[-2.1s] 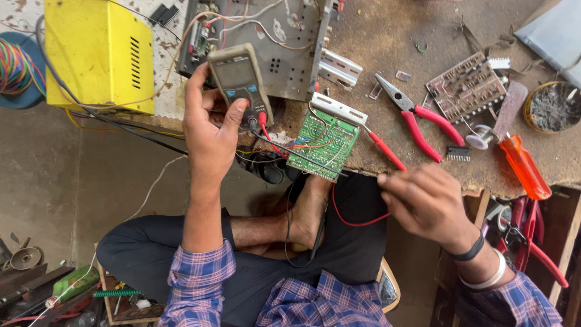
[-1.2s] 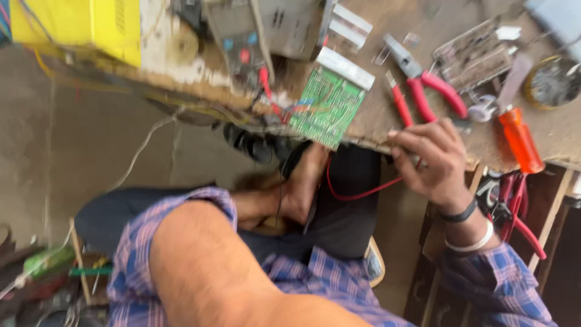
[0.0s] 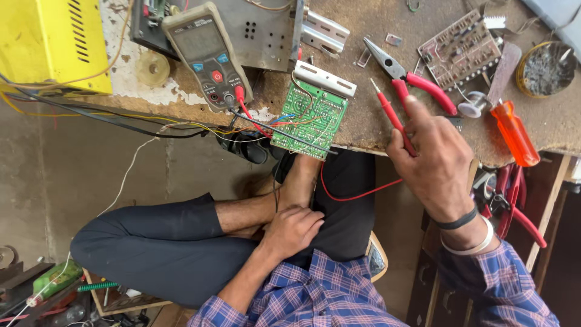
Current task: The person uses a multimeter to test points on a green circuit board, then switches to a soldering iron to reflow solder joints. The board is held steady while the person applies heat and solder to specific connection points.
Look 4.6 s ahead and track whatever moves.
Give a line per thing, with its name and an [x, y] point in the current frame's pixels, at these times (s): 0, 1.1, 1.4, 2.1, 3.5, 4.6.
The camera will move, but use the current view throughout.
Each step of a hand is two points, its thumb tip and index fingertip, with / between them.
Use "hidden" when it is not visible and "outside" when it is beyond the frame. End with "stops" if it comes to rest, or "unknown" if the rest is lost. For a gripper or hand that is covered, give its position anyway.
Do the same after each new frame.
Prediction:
red test probe: [392, 116] [424, 127] [412, 146] [390, 148] [385, 146] [385, 147]
black test probe: hidden [296, 211] [262, 192] [300, 158] [293, 157] [291, 156]
left hand: [321, 220]/[321, 212] [310, 206]/[300, 196] [283, 182]/[268, 164] [315, 132]/[308, 125] [310, 131]/[303, 123] [309, 129]/[302, 123]
right hand: [397, 134]/[410, 102] [440, 162]/[428, 140] [405, 139]/[381, 125] [373, 140]/[376, 131] [366, 140]/[371, 128] [367, 140]/[371, 128]

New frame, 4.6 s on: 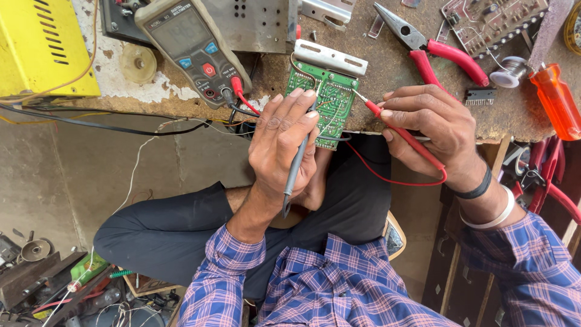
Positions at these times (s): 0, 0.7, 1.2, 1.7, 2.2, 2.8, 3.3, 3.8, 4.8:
red test probe: [404, 135] [406, 134] [405, 133] [407, 132] [406, 135] [406, 142] [406, 135] [406, 137] [422, 146]
right hand: [383, 128]/[388, 115] [385, 128]/[389, 115] [386, 129]/[390, 115] [387, 126]/[390, 114] [385, 132]/[388, 119] [385, 139]/[383, 126] [385, 134]/[386, 120] [383, 136]/[384, 120] [401, 144]/[404, 127]

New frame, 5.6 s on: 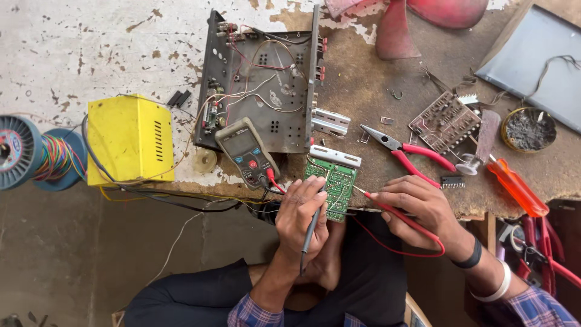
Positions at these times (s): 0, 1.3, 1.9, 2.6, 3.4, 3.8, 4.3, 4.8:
red test probe: [399, 215] [395, 215] [389, 218] [386, 214] [388, 207] [384, 213] [383, 211] [386, 215]
right hand: [384, 214]/[375, 196] [382, 214]/[374, 197] [376, 215]/[364, 200] [373, 215]/[361, 200] [374, 209]/[364, 194] [372, 212]/[362, 196] [371, 212]/[361, 195] [376, 214]/[367, 199]

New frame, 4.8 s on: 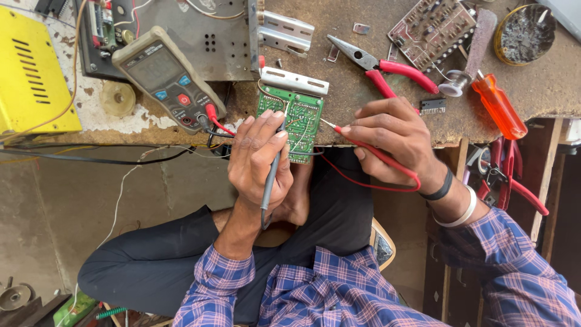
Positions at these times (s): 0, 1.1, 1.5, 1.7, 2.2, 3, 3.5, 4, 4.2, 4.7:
red test probe: [371, 149] [349, 219] [347, 217] [346, 214] [351, 209] [355, 208] [354, 213] stops
black test probe: [274, 165] [333, 226] [335, 224] [336, 220] [337, 218] stops
red and black soldering iron: hidden outside outside outside outside [440, 144] [416, 155] [413, 159] [414, 157] [417, 155]
left hand: [289, 140]/[280, 134] [357, 225]/[353, 226] [358, 223]/[352, 222] [356, 219]/[350, 220] [360, 215]/[357, 217] [362, 218]/[356, 218] stops
right hand: [359, 148]/[350, 131] outside outside outside outside [450, 144]/[444, 132] [413, 158]/[405, 145] [413, 165]/[400, 153] [415, 163]/[402, 150] [413, 162]/[403, 149]

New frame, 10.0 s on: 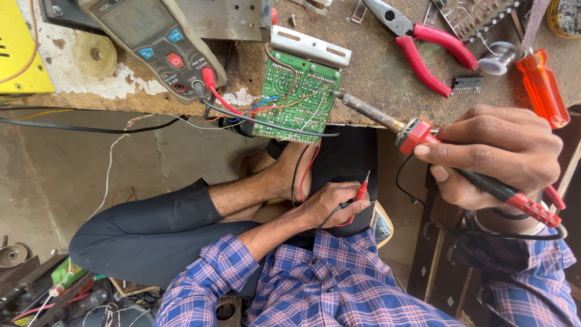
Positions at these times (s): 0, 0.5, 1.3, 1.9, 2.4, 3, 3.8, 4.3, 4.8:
red and black soldering iron: [438, 153] [443, 150] [436, 153] [440, 150] [440, 150] [468, 136] outside [444, 165] [420, 162]
right hand: [434, 160]/[422, 144] [437, 159]/[424, 143] [433, 161]/[422, 146] [435, 159]/[425, 144] [437, 158]/[425, 142] [458, 142]/[456, 120] outside [444, 171]/[442, 155] [413, 168]/[409, 156]

